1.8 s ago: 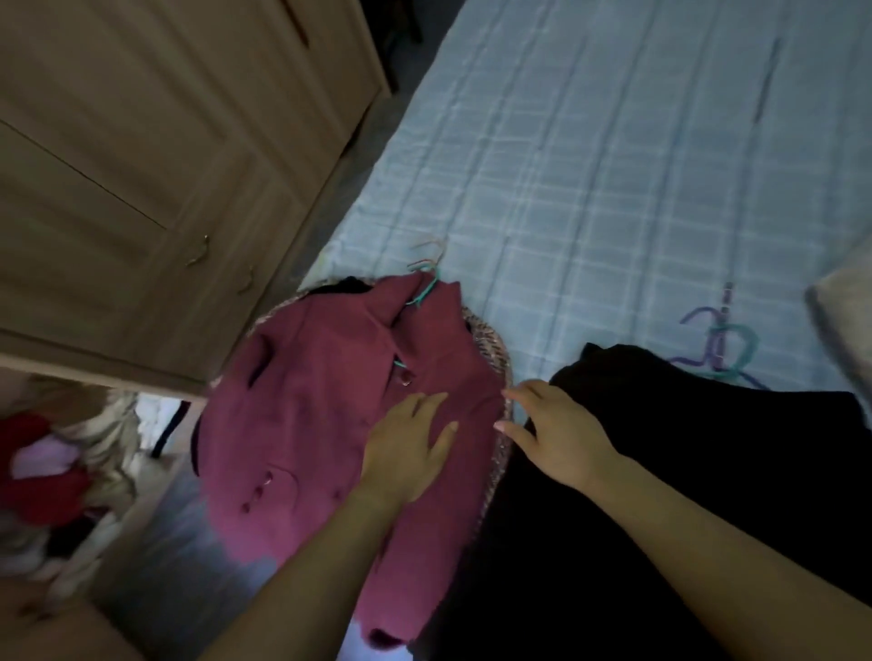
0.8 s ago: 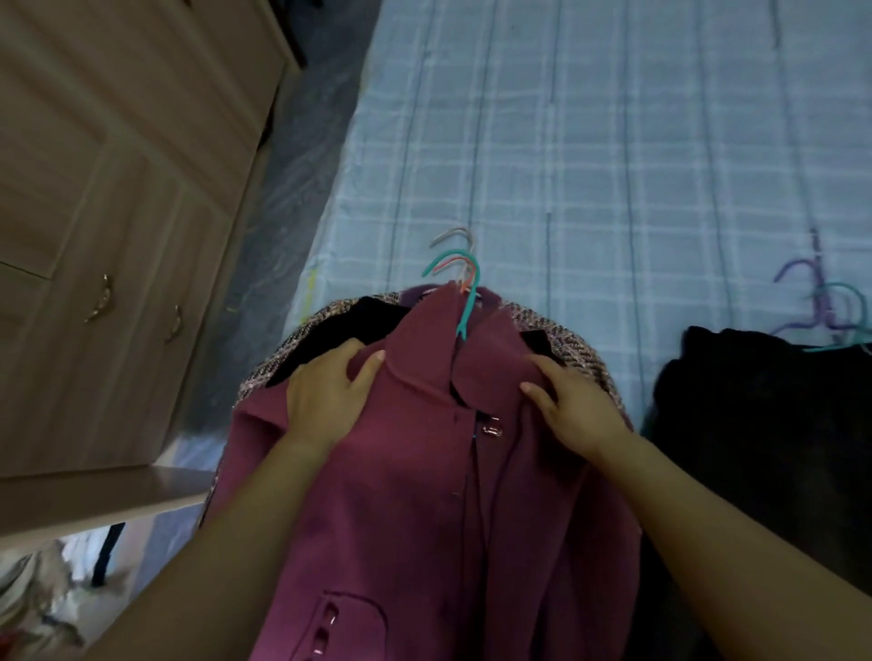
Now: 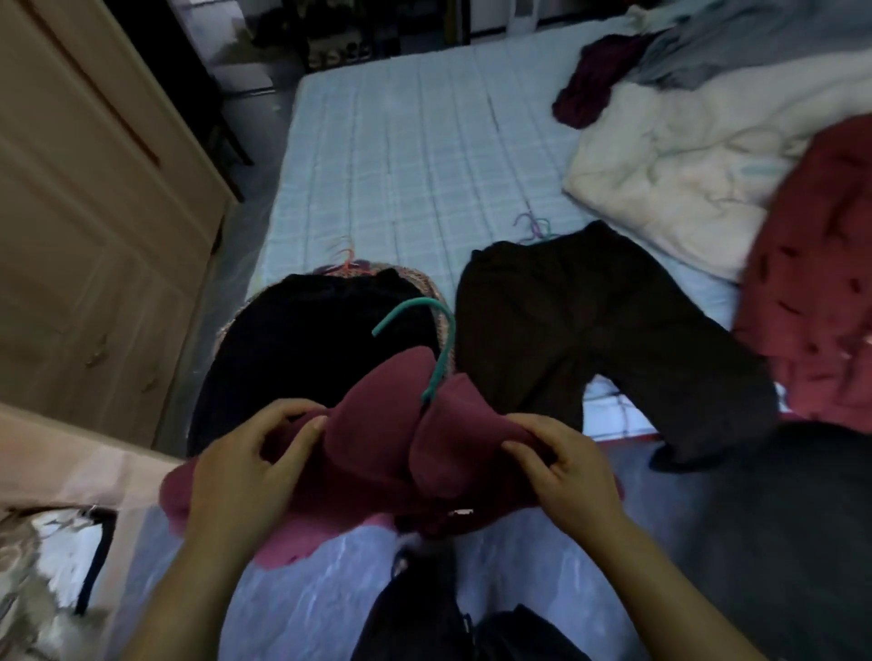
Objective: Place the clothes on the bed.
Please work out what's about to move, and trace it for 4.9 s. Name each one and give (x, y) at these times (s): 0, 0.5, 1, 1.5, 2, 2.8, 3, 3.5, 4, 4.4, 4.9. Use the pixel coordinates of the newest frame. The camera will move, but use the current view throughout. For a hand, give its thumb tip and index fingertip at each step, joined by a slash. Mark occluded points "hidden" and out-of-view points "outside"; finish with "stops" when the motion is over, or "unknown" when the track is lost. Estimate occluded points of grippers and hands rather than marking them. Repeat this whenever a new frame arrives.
magenta jacket on teal hanger: (395, 484) (629, 543) (842, 443) outside (843, 270) (694, 302) stops
black pants on orange hanger: (313, 354) (313, 354) (313, 354) (313, 354) (313, 354) (313, 354) (313, 354) (313, 354) (313, 354) (313, 354) (333, 351)
left hand: (326, 423)/(329, 415) (749, 446)/(686, 424) outside outside outside (774, 232)/(716, 247) (691, 327)/(628, 338) (425, 420)/(378, 424) (291, 295)/(280, 308) (281, 282)/(279, 288) (277, 288)/(269, 288)
right hand: (505, 441)/(494, 419) outside outside outside outside (804, 207)/(761, 219) (705, 289)/(670, 289) (454, 375)/(440, 351) (347, 273)/(355, 255) (364, 271)/(379, 265) (382, 284)/(400, 277)

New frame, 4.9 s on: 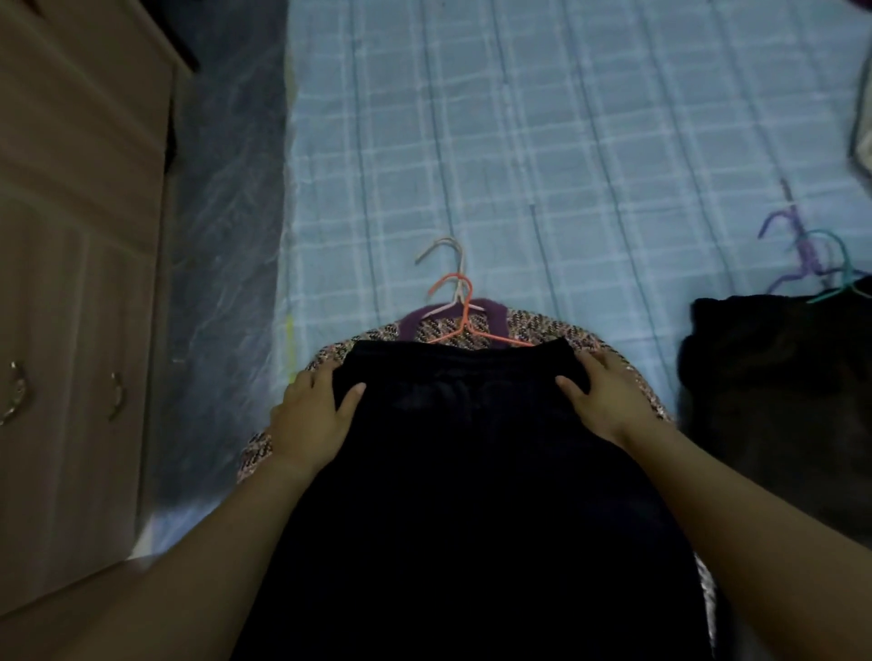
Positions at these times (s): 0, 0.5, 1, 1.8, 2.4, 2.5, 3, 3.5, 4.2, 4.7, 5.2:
black pants on orange hanger: (470, 504) (477, 566) outside outside (749, 459) (725, 459) (780, 390) stops
tweed jacket with purple trim on hanger: (531, 327) (531, 327) (531, 327) (531, 327) (531, 327) (531, 327) (531, 327) (465, 479) (486, 546) outside outside
left hand: (358, 383)/(332, 364) (408, 530)/(354, 498) unknown
right hand: (559, 377)/(579, 349) (725, 547)/(737, 517) unknown

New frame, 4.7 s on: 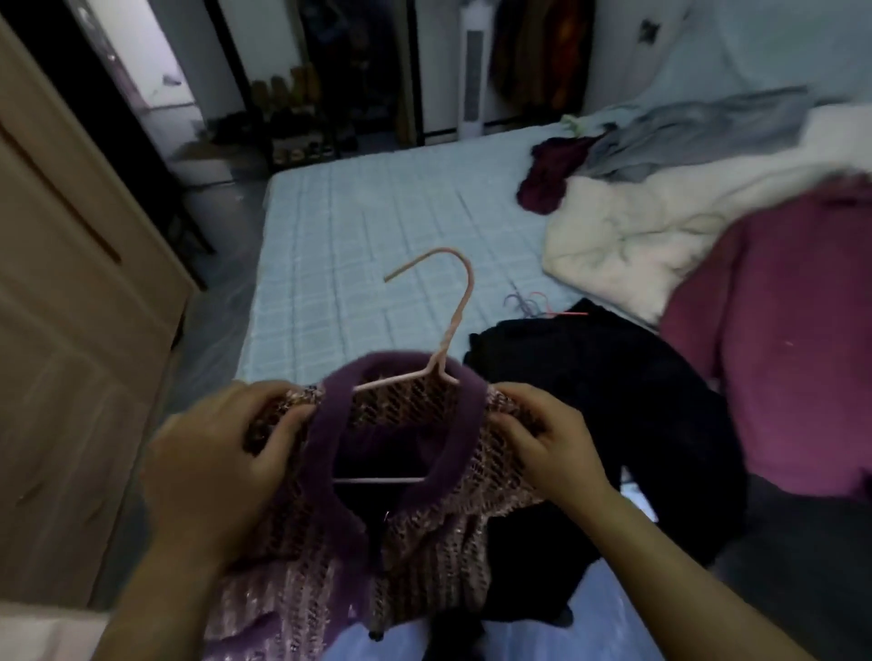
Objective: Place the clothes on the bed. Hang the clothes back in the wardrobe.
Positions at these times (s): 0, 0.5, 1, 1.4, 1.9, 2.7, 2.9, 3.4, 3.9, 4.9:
black pants on orange hanger: (627, 402) (627, 402) (627, 402) (627, 402) (627, 402) (627, 402) (627, 402) (576, 472) (572, 439) outside
tweed jacket with purple trim on hanger: (381, 545) (646, 620) (869, 509) outside outside (778, 327) (778, 327) (778, 327) (778, 327) hidden
left hand: (306, 405)/(300, 396) (721, 413)/(678, 386) outside outside outside (687, 251)/(655, 256) (597, 297)/(574, 302) (521, 332)/(506, 338) (562, 300)/(545, 305) outside
right hand: (489, 414)/(481, 393) outside outside outside outside (708, 242)/(694, 233) (627, 287)/(616, 282) (584, 327)/(582, 317) (620, 296)/(614, 296) (503, 522)/(484, 524)

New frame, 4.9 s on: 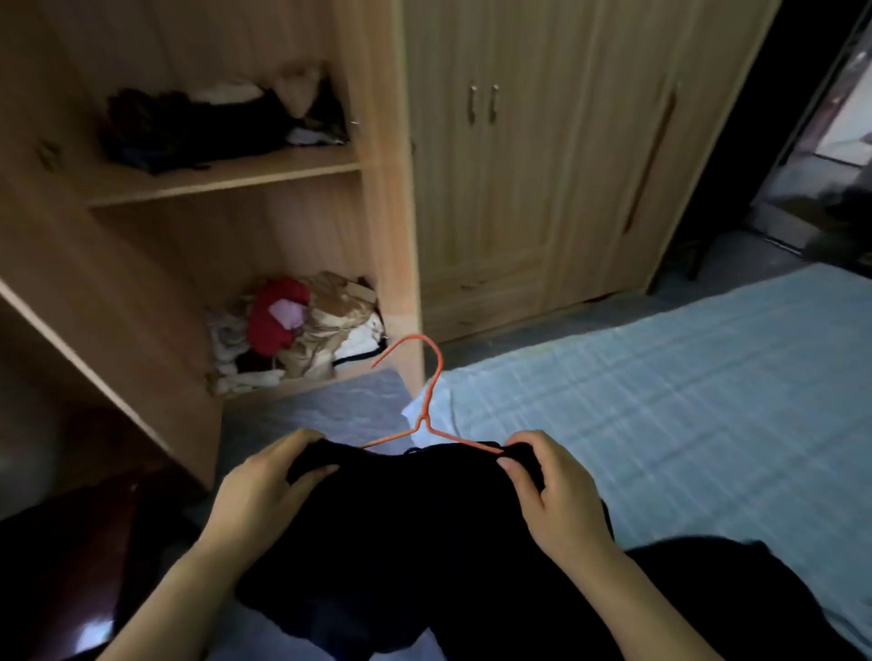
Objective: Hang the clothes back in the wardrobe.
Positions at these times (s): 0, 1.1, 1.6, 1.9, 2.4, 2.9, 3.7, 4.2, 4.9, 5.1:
black pants on orange hanger: (429, 552) (236, 110) outside outside outside outside outside stops
left hand: (333, 471)/(324, 451) (180, 45)/(173, 42) outside outside outside outside outside (283, 113)/(301, 115) (311, 291)/(337, 302) (313, 364)/(347, 381)
right hand: (504, 457)/(501, 453) (261, 55)/(262, 43) outside outside outside outside outside (302, 126)/(326, 132) (289, 302)/(312, 333) (279, 373)/(301, 418)

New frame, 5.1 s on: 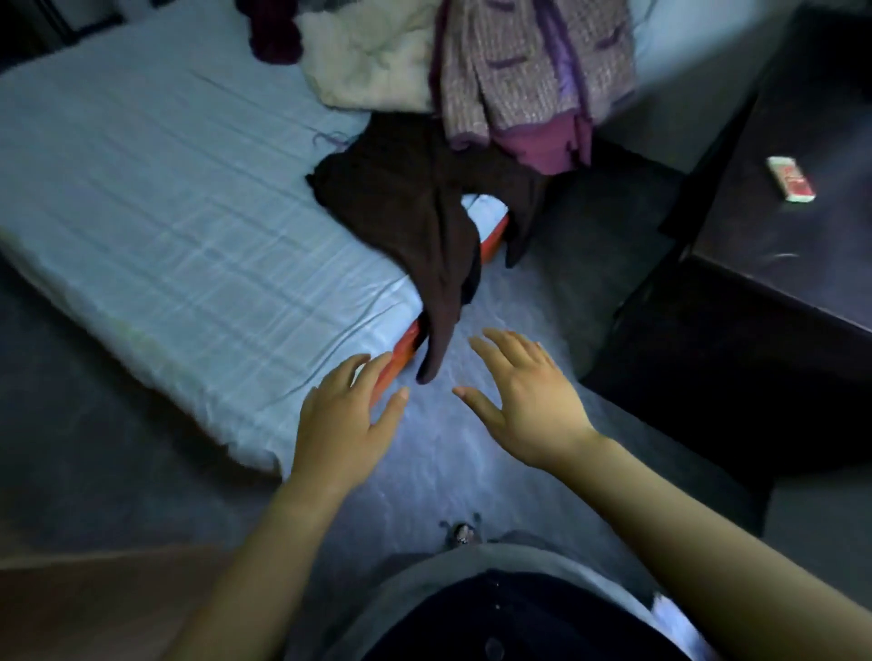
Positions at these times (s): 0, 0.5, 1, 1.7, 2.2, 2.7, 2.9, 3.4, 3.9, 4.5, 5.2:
dark brown pants on teal hanger: (416, 198) (416, 198) (416, 198) (409, 210) (410, 184) (421, 152) (427, 179) (423, 335) outside hidden hidden
left hand: (402, 388)/(388, 358) (443, 169)/(431, 171) (402, 65)/(392, 77) (346, 151)/(335, 155) (348, 108)/(344, 124) (368, 58)/(360, 75) (385, 101)/(382, 104) (441, 286)/(405, 316) unknown
right hand: (456, 382)/(472, 343) (476, 143)/(487, 137) (428, 60)/(432, 69) (377, 131)/(369, 127) (381, 109)/(361, 98) (398, 50)/(375, 53) (407, 60)/(375, 63) (378, 202)/(340, 196) unknown

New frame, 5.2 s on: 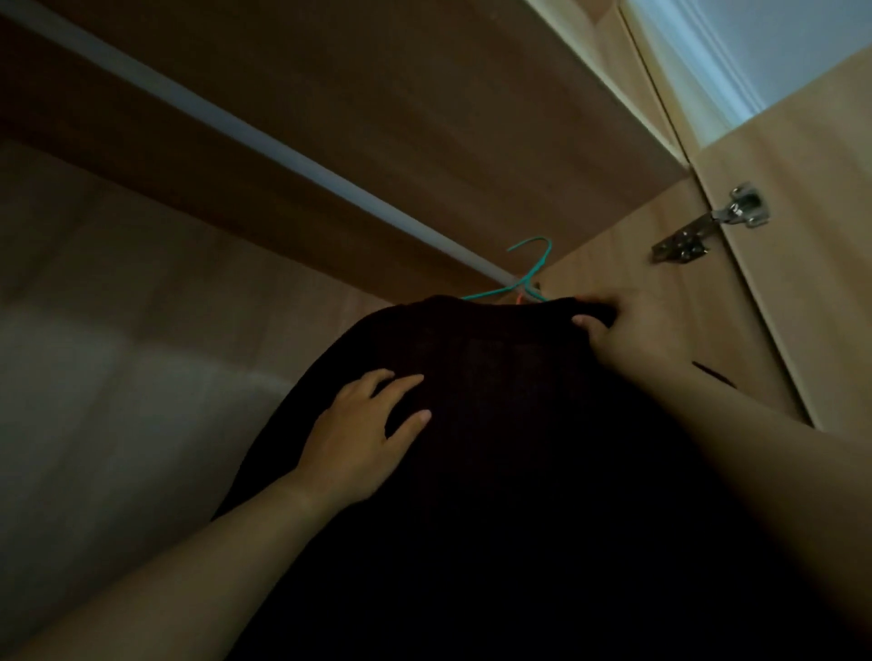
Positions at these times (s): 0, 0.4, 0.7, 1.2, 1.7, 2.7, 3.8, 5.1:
dark brown pants on teal hanger: (484, 477) (465, 452) (453, 473) (453, 473) (453, 473) hidden hidden hidden
left hand: (427, 409)/(423, 369) (442, 425)/(437, 386) (439, 462)/(432, 416) outside unknown
right hand: (576, 312)/(575, 300) (507, 322)/(506, 304) (494, 346)/(497, 314) outside/(519, 645) unknown

